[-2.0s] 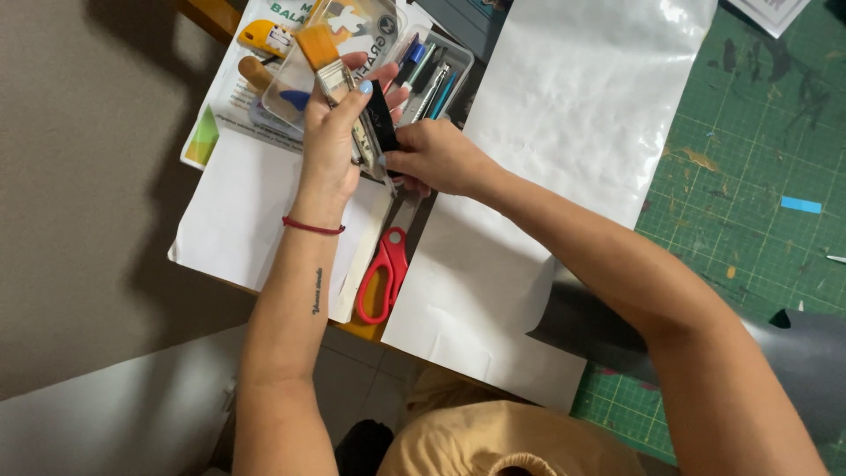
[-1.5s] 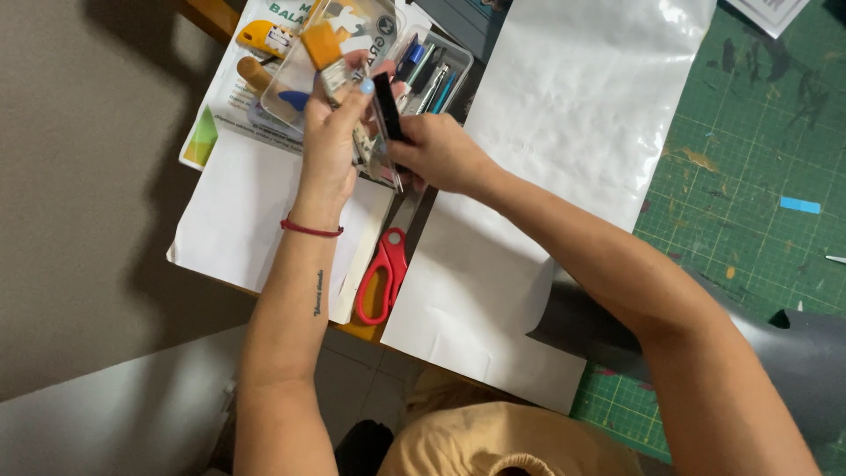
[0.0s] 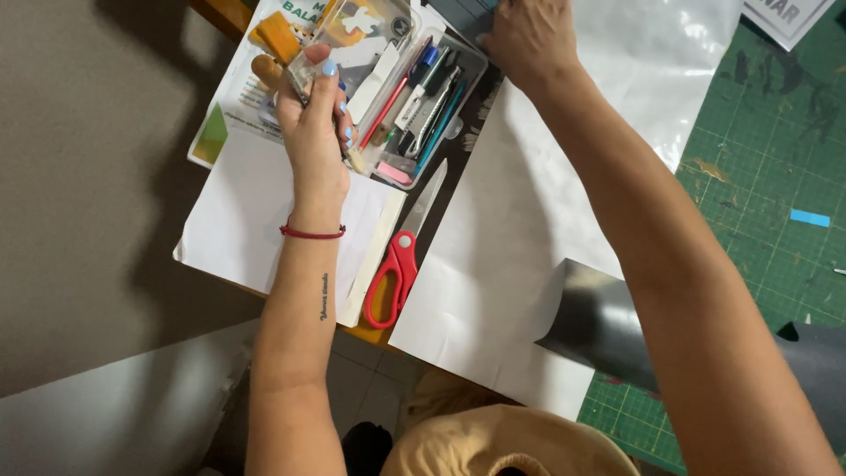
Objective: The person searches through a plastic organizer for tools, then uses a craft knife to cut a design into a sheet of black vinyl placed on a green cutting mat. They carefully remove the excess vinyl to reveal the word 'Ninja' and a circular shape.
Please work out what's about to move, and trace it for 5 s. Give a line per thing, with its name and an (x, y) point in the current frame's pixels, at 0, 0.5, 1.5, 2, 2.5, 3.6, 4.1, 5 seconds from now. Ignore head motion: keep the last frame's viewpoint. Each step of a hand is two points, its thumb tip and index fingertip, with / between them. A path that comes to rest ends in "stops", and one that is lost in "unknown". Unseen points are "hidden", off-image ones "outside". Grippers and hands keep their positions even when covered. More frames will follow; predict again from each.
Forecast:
wide paintbrush with orange bristles: (304, 82) (303, 79) (306, 77) (307, 77) (302, 79) (313, 78) (319, 69) (337, 77)
silver craft knife: (296, 87) (294, 87) (296, 86) (299, 88) (300, 92) (305, 92) (311, 92) (341, 125)
blue-gray flat case: (472, 19) (462, 16) hidden hidden hidden (512, 36) (504, 32) (489, 26)
left hand: (327, 71)/(330, 58) (328, 72)/(329, 57) (327, 73)/(329, 58) (329, 75)/(331, 61) (329, 73)/(332, 60) (334, 74)/(337, 63) (340, 75)/(345, 64) (352, 95)/(352, 82)

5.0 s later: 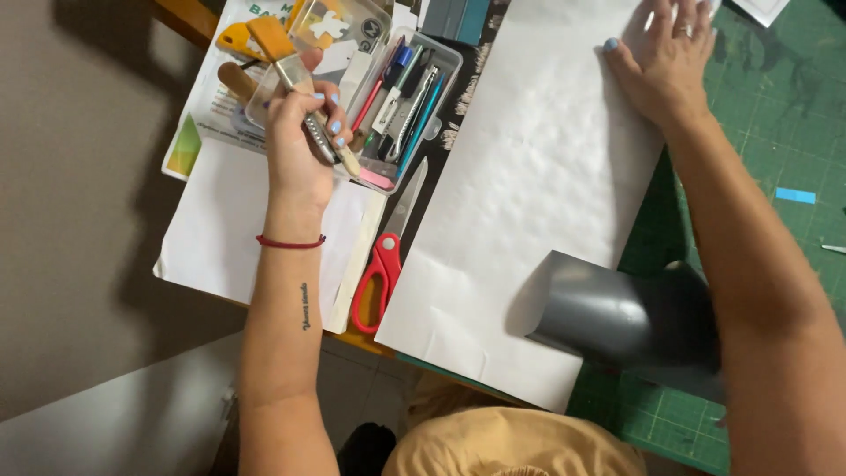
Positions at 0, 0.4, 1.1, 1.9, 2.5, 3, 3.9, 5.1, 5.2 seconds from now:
wide paintbrush with orange bristles: (297, 82) (329, 70) (334, 47) (313, 55) stops
flat black rectangular case: hidden hidden hidden (318, 92) (283, 74) stops
silver craft knife: (313, 130) (308, 84) (229, 77) (249, 75) (271, 68) (340, 66) (326, 65) (387, 103) (387, 101)
black and silver craft knife: (408, 119) (408, 119) (408, 119) (408, 119) (408, 119) (408, 119) (408, 119) (391, 102) (390, 101)
left hand: (322, 98)/(322, 84) (342, 86)/(348, 56) (255, 71)/(281, 65) (273, 69)/(295, 68) (292, 71)/(307, 59) (339, 96)/(323, 44) (331, 94)/(328, 62) (395, 144)/(375, 102) (393, 141)/(376, 98)
right hand: (610, 47)/outside (521, 50)/(522, 24) outside (347, 58)/(347, 49) (332, 14)/(333, 15) (359, 40)/(332, 43) (454, 90)/(426, 109) (449, 105)/(428, 111) (448, 105)/(428, 109)

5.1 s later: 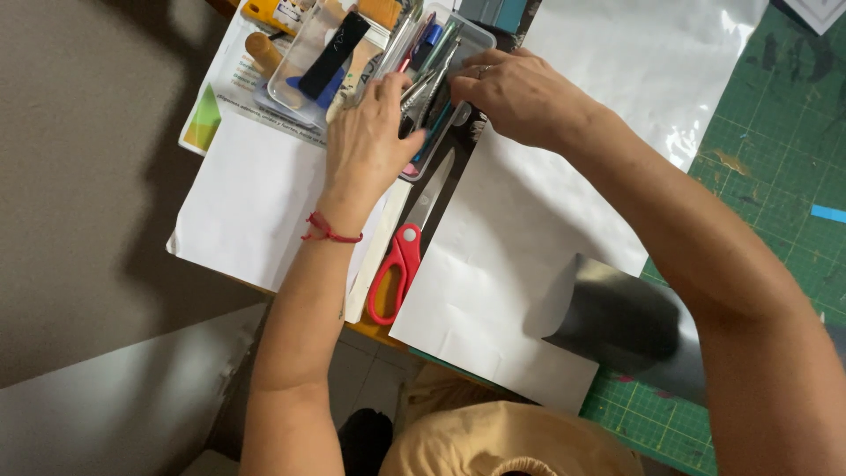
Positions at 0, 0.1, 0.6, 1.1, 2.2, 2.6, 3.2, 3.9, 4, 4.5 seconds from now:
silver craft knife: (416, 90) (416, 87) (414, 70) (384, 50) (371, 51) (355, 47) (357, 49) (366, 50) stops
black and silver craft knife: (430, 90) (430, 89) (430, 70) (407, 40) (397, 33) (377, 32) (377, 33) (386, 31) stops
left hand: (421, 133)/(404, 87) (419, 130)/(406, 83) (396, 104)/(394, 69) (377, 86)/(373, 45) (373, 80)/(362, 37) (359, 73)/(347, 31) (361, 75)/(350, 34) (368, 77)/(357, 34) stops
right hand: (480, 96)/(457, 101) (479, 96)/(458, 98) (484, 97)/(453, 93) (485, 99)/(452, 97) (454, 83)/(435, 66) (438, 85)/(406, 66) (442, 73)/(434, 63) (494, 59)/(470, 66) (500, 68)/(469, 72) (493, 62)/(469, 62)

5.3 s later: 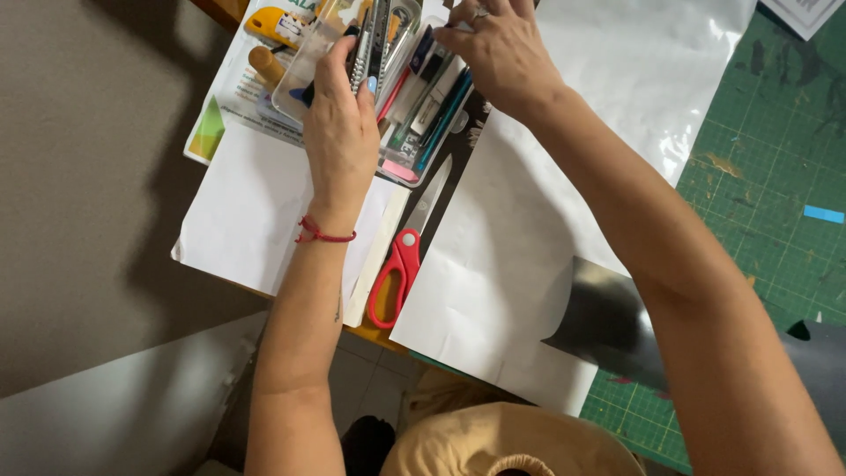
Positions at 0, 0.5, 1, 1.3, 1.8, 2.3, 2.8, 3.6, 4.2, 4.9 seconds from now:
silver craft knife: (361, 59) (363, 63) (366, 60) (370, 61) (398, 75) (423, 106) stops
black and silver craft knife: (378, 42) (382, 44) (383, 47) (389, 46) (417, 64) (410, 81) (373, 64) (583, 298) outside outside
left hand: (363, 84)/(353, 43) (364, 85)/(356, 47) (365, 83)/(356, 44) (369, 87)/(362, 48) (392, 103)/(388, 67) (403, 105)/(403, 65) (384, 73)/(381, 53) (497, 260)/(484, 289) outside outside
right hand: (455, 45)/(434, 31) (470, 62)/(456, 72) (482, 100)/(448, 109) (480, 100)/(447, 101) (503, 63)/(472, 70) (558, 77)/(526, 71) (549, 116)/(525, 108) outside outside outside

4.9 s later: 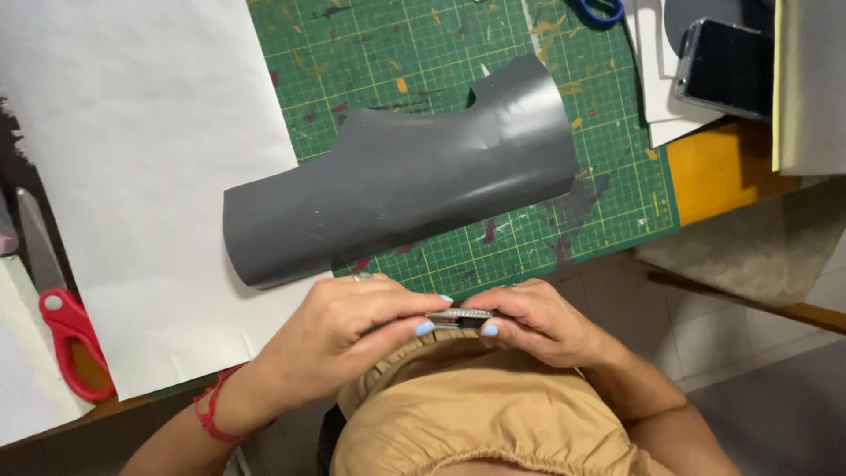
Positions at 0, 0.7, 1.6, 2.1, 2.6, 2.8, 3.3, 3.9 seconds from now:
black and silver craft knife: (457, 319) (522, 297) hidden hidden (563, 88) (537, 54) (531, 89) (567, 241)
black vinyl sheet: (407, 178) (407, 178) (424, 175) (408, 167) (415, 174) (412, 164) (392, 156) (377, 159)
blue-handled scissors: (596, 9) (596, 9) hidden hidden (597, 26) hidden hidden hidden
left hand: (420, 325)/(443, 300) (438, 282)/(445, 224) (411, 233)/(397, 156) (375, 224)/(305, 150) (392, 226)/(336, 143) (398, 282)/(392, 221) (427, 296)/(434, 220) (388, 305)/(387, 244)
right hand: (487, 326)/(463, 313) (518, 301)/(526, 305) unknown

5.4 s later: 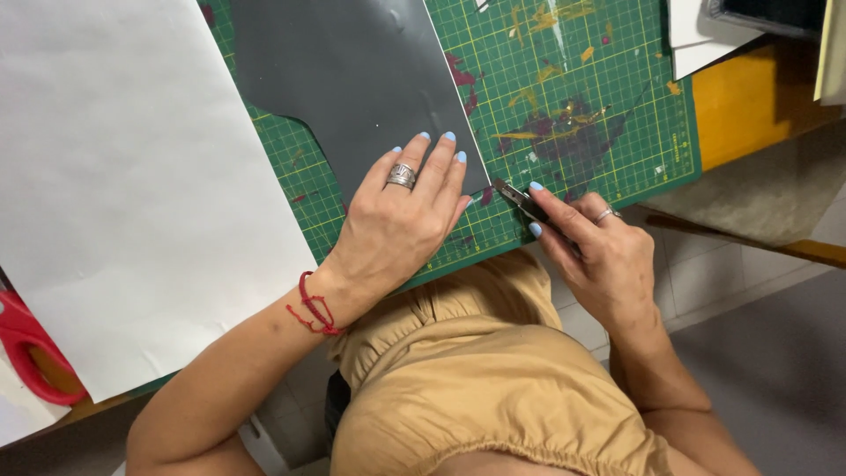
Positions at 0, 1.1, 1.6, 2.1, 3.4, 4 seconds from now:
left hand: (467, 191)/(458, 159) (469, 191)/(462, 160) (460, 190)/(473, 180) stops

